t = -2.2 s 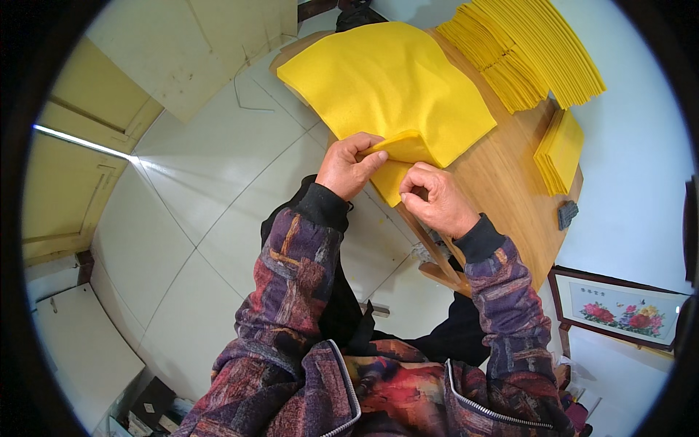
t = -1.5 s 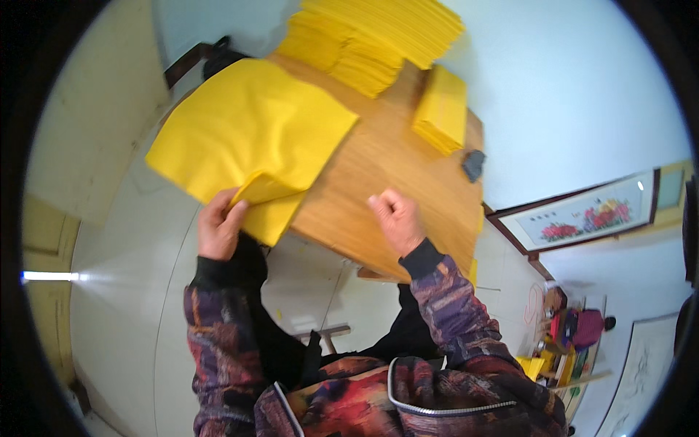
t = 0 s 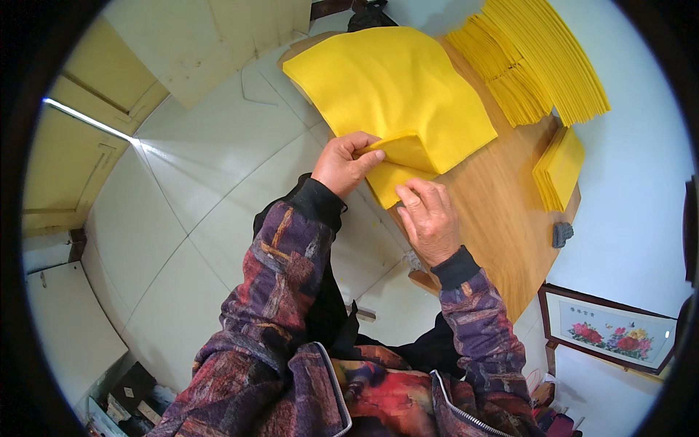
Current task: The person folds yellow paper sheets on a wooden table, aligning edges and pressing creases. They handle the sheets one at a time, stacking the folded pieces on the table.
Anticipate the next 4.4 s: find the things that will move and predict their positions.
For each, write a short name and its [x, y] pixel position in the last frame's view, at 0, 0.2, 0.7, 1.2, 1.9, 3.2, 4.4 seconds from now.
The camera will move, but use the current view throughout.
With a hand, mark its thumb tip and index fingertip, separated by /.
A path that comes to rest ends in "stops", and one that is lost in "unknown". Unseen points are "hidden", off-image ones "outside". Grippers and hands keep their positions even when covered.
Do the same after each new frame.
right hand: [406, 206]/[402, 190] [406, 201]/[402, 190] [411, 192]/[413, 189] [419, 168]/[422, 169] [405, 200]/[405, 192] [427, 171]/[430, 164] [408, 194]/[411, 190]

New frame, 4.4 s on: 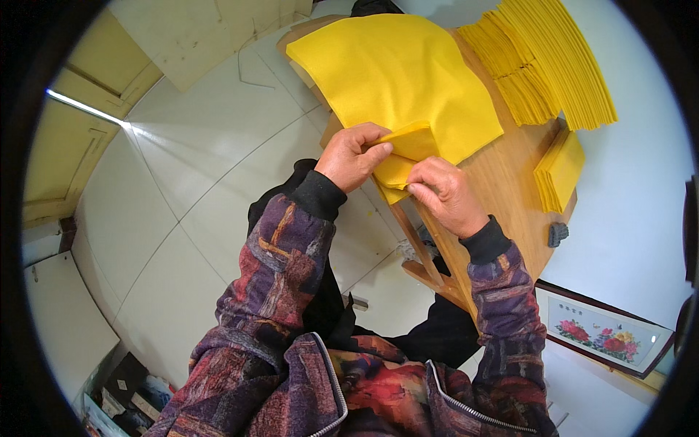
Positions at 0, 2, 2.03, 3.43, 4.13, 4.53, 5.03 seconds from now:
right hand: [413, 187]/[416, 184] [431, 150]/[436, 153] [434, 147]/[438, 150] [418, 188]/[418, 186] [429, 164]/[432, 165] [440, 159]/[442, 158] [408, 201]/[413, 196]

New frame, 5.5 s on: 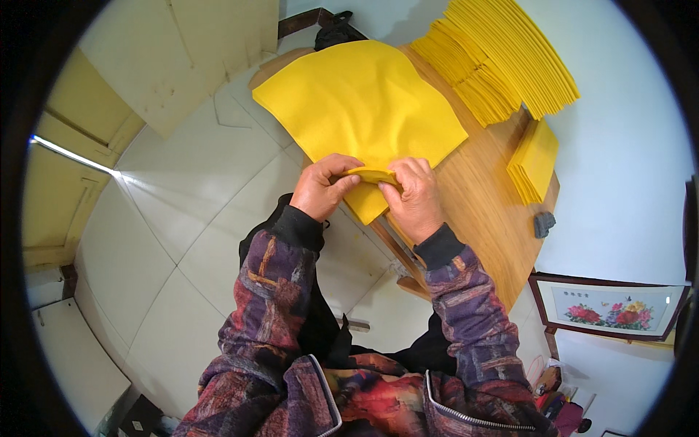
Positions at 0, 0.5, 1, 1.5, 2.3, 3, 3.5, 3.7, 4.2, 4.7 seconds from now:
left hand: [356, 180]/[360, 172] [346, 184]/[355, 171] [334, 176]/[341, 164] [345, 176]/[350, 166] [355, 176]/[360, 167] [356, 174]/[360, 169] [359, 176]/[359, 167] [359, 174]/[360, 168] stops
right hand: [388, 182]/[393, 172] [382, 186]/[386, 173] [519, 234]/[530, 233] [529, 228]/[536, 227] [382, 211]/[378, 205] [389, 193]/[390, 194] [394, 203]/[394, 192] [384, 216]/[379, 203] [383, 205]/[385, 203] [391, 183]/[395, 184]

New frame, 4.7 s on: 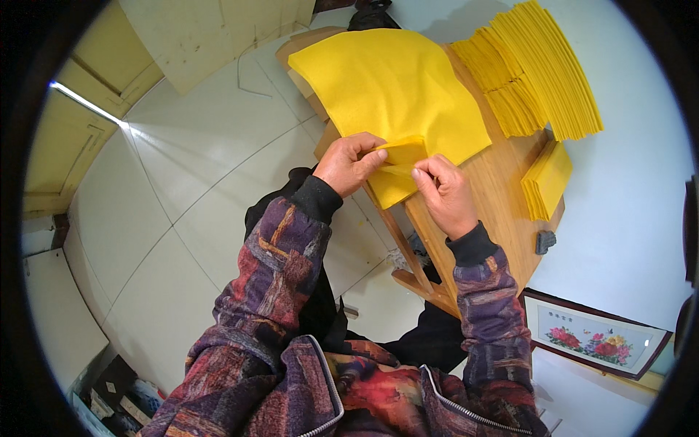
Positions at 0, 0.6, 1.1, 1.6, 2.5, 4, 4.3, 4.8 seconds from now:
right hand: [416, 174]/[420, 175] [399, 207]/[399, 195] [402, 199]/[405, 195] [410, 195]/[411, 193] [407, 177]/[415, 155] [404, 196]/[403, 192] stops

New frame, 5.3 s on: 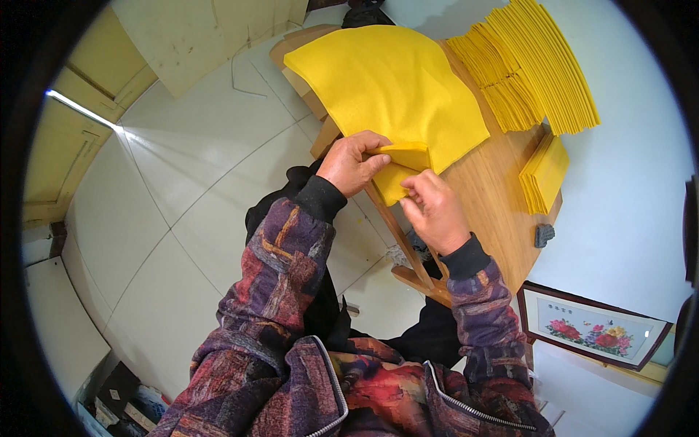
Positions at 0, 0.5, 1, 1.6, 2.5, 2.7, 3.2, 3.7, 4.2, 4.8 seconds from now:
left hand: [386, 159]/[387, 150] [386, 159]/[387, 150] [385, 159]/[387, 151] [386, 159]/[388, 151] [386, 159]/[387, 151] [385, 160]/[387, 150] [386, 159]/[387, 151] [390, 167]/[387, 153] [378, 165]/[385, 154] [366, 157]/[380, 110]
right hand: [405, 197]/[410, 194] [404, 199]/[406, 197] [409, 195]/[412, 194] [404, 203]/[405, 196] [400, 198]/[401, 193] [399, 195]/[402, 193] [400, 192]/[409, 193] [413, 164]/[420, 169] [408, 180]/[420, 152] [426, 174]/[424, 165]

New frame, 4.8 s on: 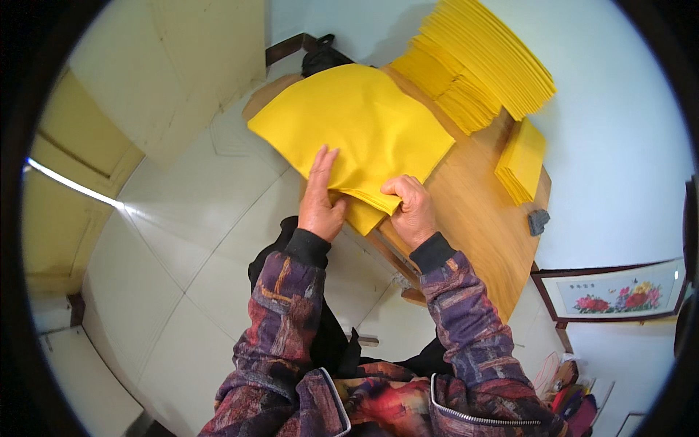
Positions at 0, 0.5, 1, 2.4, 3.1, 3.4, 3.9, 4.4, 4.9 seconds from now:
bunch of yellow paper sheets: [354, 129] [448, 213] [474, 246] [459, 251] stops
left hand: [338, 198]/[337, 153] [321, 189]/[305, 147] [386, 252]/[399, 222] [432, 203]/[424, 165] [423, 188]/[416, 174] [425, 184]/[420, 177] [420, 177]/[413, 174] [417, 174]/[414, 163] [477, 242]/[487, 225]
right hand: [396, 199]/[390, 192] [468, 290]/[467, 285] [481, 315]/[485, 309] [494, 279]/[509, 268] [493, 279]/[508, 268] [493, 282]/[508, 270] [493, 283]/[508, 271] [491, 281]/[506, 271] [482, 245]/[493, 230]

